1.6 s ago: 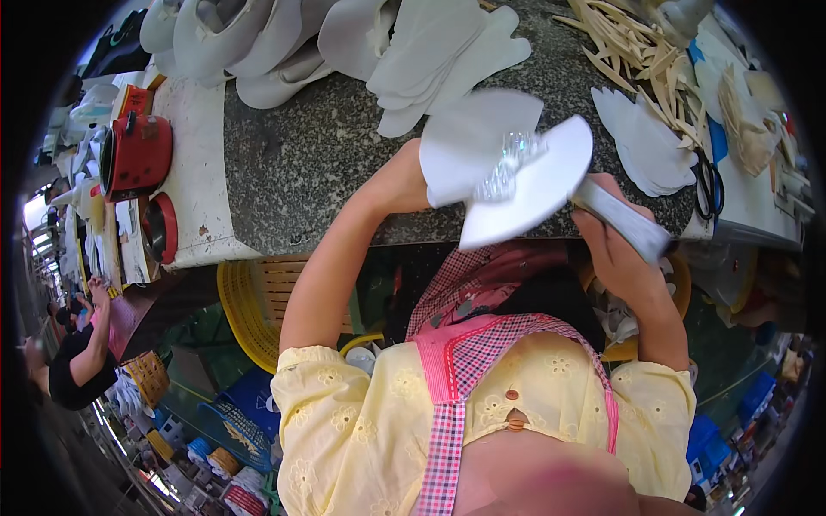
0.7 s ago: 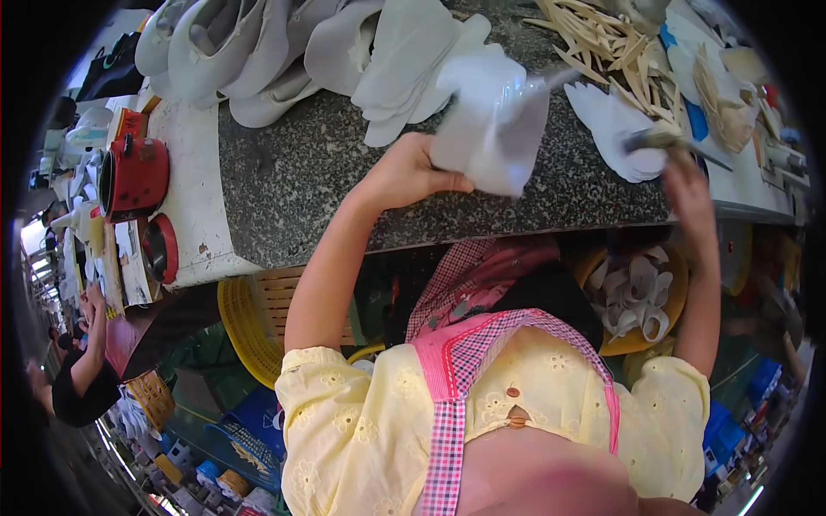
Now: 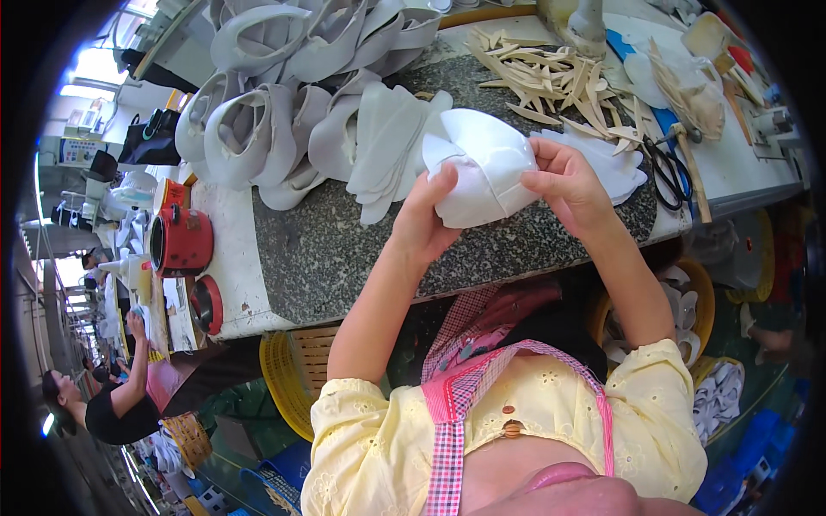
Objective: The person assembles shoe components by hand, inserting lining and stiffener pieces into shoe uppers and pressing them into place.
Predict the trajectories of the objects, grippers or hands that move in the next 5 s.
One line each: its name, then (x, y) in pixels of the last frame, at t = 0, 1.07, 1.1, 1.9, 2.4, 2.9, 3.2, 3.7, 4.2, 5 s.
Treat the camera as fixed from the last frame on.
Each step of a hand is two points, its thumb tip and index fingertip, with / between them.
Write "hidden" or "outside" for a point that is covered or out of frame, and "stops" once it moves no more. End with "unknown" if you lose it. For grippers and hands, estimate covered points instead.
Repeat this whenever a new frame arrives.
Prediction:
white shoe upper with rhinestone bow: (480, 168) (482, 171) (483, 170) (451, 187) (459, 211) (432, 244) (435, 230) (441, 223) (447, 221) (456, 203)
thin beige stiffener strip: hidden hidden hidden hidden (518, 173) (473, 213) (451, 233) (454, 234) (458, 230) hidden
left hand: (462, 171)/(478, 150) (449, 201)/(458, 179) (444, 206)/(453, 186) (431, 228)/(433, 217) (429, 235)/(431, 209) (433, 243)/(440, 220) (431, 256)/(436, 248) (439, 267)/(443, 238) (446, 258)/(449, 233) (445, 251)/(452, 226)
right hand: (525, 173)/(507, 157) (524, 210)/(520, 191) (531, 200)/(528, 180) (529, 118)/(529, 110) (543, 173)/(530, 165) (477, 236)/(463, 230) (471, 222)/(455, 217) (475, 219)/(461, 214) (470, 215)/(462, 209) (477, 211)/(471, 204)

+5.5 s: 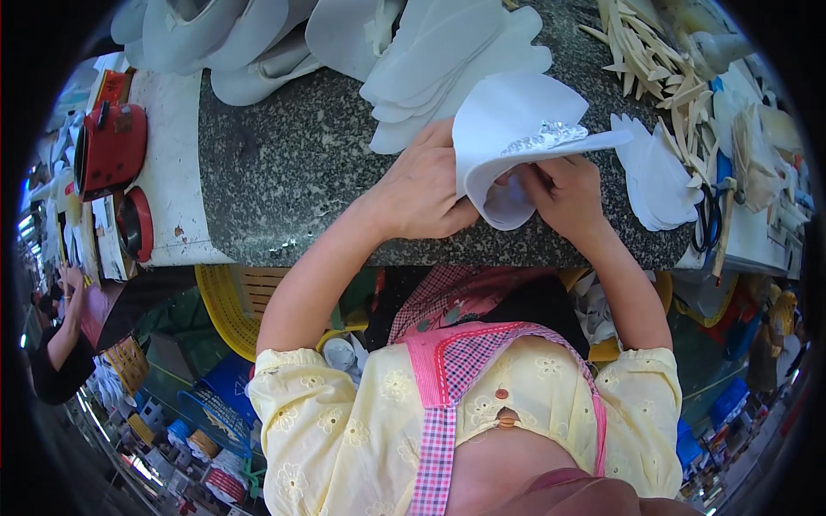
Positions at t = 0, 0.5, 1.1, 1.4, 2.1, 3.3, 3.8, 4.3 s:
white shoe upper with rhinestone bow: (523, 142) (519, 137) (499, 134) (503, 129) (601, 193) (588, 183) (601, 175) (577, 173)
left hand: (476, 199)/(503, 172) (476, 200)/(501, 173) (479, 199)/(501, 177) (460, 194)/(498, 170) (594, 274)/(607, 224) (557, 248)/(563, 202) (531, 231)/(533, 202) (541, 198)/(527, 188)
right hand: (525, 167)/(522, 156) (519, 158)/(526, 139) (519, 182)/(518, 159) (544, 205)/(538, 166) (621, 235)/(607, 163) (602, 204)/(596, 145) (564, 211)/(589, 180) (565, 236)/(569, 168)

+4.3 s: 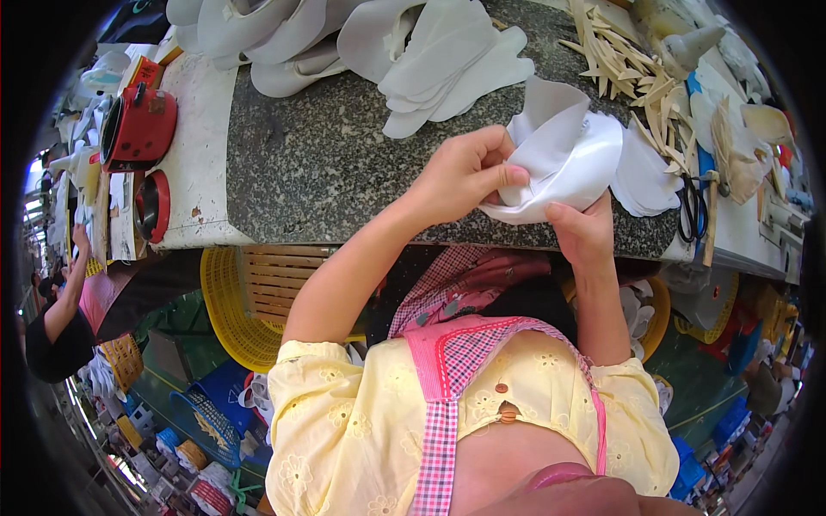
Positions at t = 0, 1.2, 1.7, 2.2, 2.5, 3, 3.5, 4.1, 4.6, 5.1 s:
white shoe upper with rhinestone bow: (558, 155) (582, 165) (576, 169) (562, 167) (556, 182) (557, 181) (535, 183) (546, 167) (552, 167) (559, 192)
left hand: (528, 177)/(517, 171) (529, 210)/(525, 202) (526, 215)/(525, 203) (529, 230)/(531, 217) (529, 220)/(533, 191) (521, 202)/(509, 183) (507, 246)/(504, 233) (530, 221)/(538, 200) (514, 218)/(534, 200) (520, 234)/(519, 217)
right hand: (551, 208)/(552, 155) (548, 205)/(573, 167) (571, 202)/(589, 163) (567, 208)/(580, 163) (543, 223)/(557, 176) (545, 227)/(557, 174) (550, 214)/(555, 174) (548, 207)/(568, 176) (587, 194)/(580, 169) (608, 215)/(586, 173)

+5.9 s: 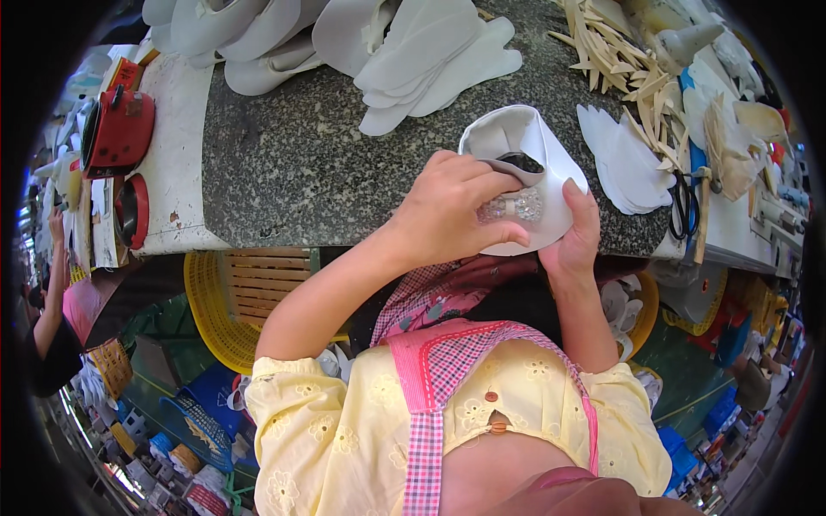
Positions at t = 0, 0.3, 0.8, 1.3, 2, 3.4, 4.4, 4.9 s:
white shoe upper with rhinestone bow: (527, 178) (522, 156) (538, 187) (548, 192) (550, 180) (542, 154) (508, 84) (496, 143)
left hand: (510, 227)/(519, 193) (517, 217)/(517, 192) (520, 234)/(518, 208) (503, 237)/(502, 228) (523, 226)/(520, 209) (549, 181)/(542, 153) (528, 186)/(546, 177) (452, 198)/(478, 180)
right hand: (567, 180)/(550, 160) (567, 197)/(557, 165) (561, 194)/(553, 162) (559, 204)/(564, 180) (561, 205)/(566, 183) (586, 212)/(572, 160) (603, 234)/(612, 227) (533, 217)/(521, 179)

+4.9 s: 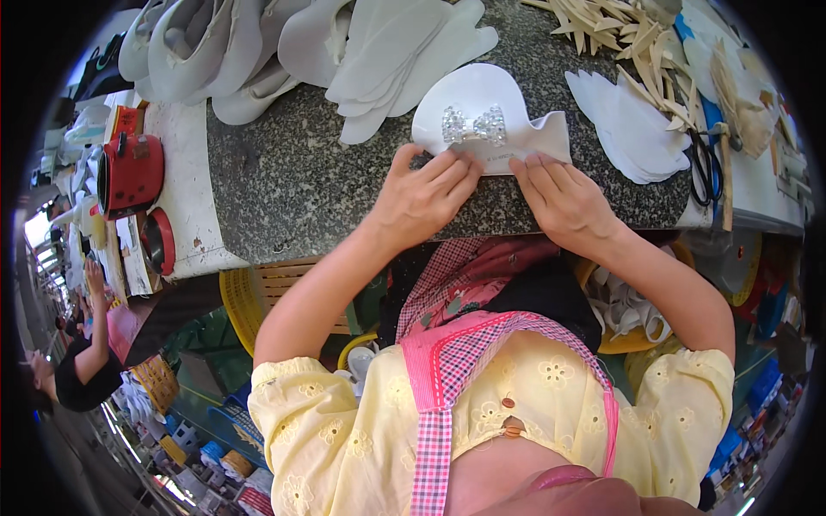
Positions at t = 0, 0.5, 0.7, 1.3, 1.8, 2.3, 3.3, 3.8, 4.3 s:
white shoe upper with rhinestone bow: (488, 126) (510, 111) (537, 92) (539, 109) (588, 104) (526, 91) (476, 102) (480, 117) (471, 142)
left hand: (452, 190)/(475, 167) (495, 191)/(501, 172) (507, 169)/(516, 161) (514, 178)/(514, 161) (515, 157)/(529, 131) (487, 168)/(501, 144) (501, 128)/(492, 123) (494, 138)/(501, 123) (485, 160)/(503, 132)
right hand: (540, 199)/(520, 160) (550, 187)/(534, 155) (564, 182)/(548, 150) (564, 180)/(557, 151) (547, 153)/(534, 106) (534, 121)/(511, 96) (514, 123)/(514, 110) (525, 135)/(523, 126) (528, 155)/(522, 142)

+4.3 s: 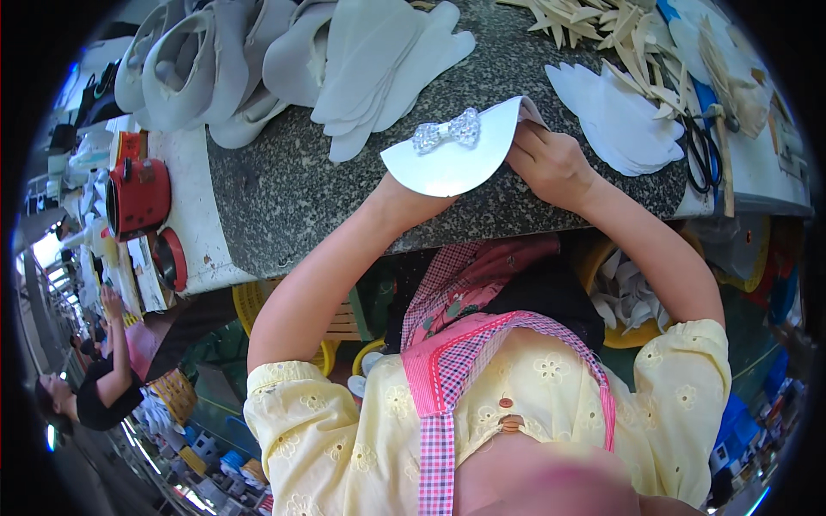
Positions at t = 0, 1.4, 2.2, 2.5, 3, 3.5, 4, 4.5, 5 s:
white shoe upper with rhinestone bow: (458, 148) (446, 152) (444, 141) (441, 122) (445, 148) (447, 119) (450, 154) stops
left hand: (474, 166)/(488, 136) (450, 173)/(460, 166) (459, 179)/(466, 158) (437, 151)/(452, 134) (451, 170)/(472, 149) (443, 168)/(454, 144) (428, 196)/(446, 161) (441, 190)/(453, 157) (440, 194)/(450, 155)
right hand: (516, 157)/(509, 144) (514, 186)/(499, 175) (494, 174)/(474, 140) (496, 171)/(480, 141) (503, 180)/(483, 148) (494, 169)/(485, 155) (505, 189)/(489, 172) (496, 179)/(481, 153) (481, 185)/(468, 165)

